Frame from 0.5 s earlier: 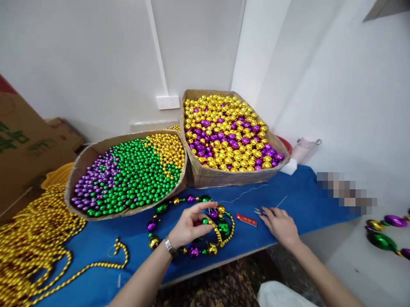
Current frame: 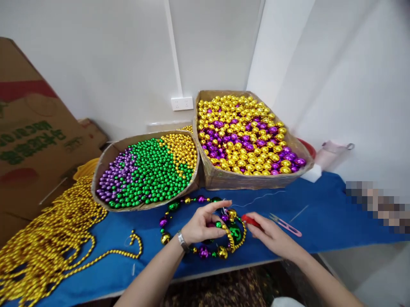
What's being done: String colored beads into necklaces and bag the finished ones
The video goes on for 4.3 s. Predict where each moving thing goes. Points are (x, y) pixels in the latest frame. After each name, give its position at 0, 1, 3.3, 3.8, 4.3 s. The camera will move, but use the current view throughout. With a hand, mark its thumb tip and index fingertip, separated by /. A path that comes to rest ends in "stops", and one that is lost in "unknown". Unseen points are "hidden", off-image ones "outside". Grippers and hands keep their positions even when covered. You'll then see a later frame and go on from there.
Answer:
green, purple and gold bead necklace: (202, 228) (200, 229) outside hidden hidden
red lighter: (250, 222) (234, 222) hidden (279, 230) (255, 206)
loose white thread: (258, 198) (258, 198) (285, 218) (255, 221) (255, 221)
left hand: (227, 235)/(228, 203) (229, 240)/(231, 204) (278, 207)/(281, 197) outside/(295, 305) unknown
right hand: (248, 224)/(242, 222) (226, 220)/(231, 226) unknown

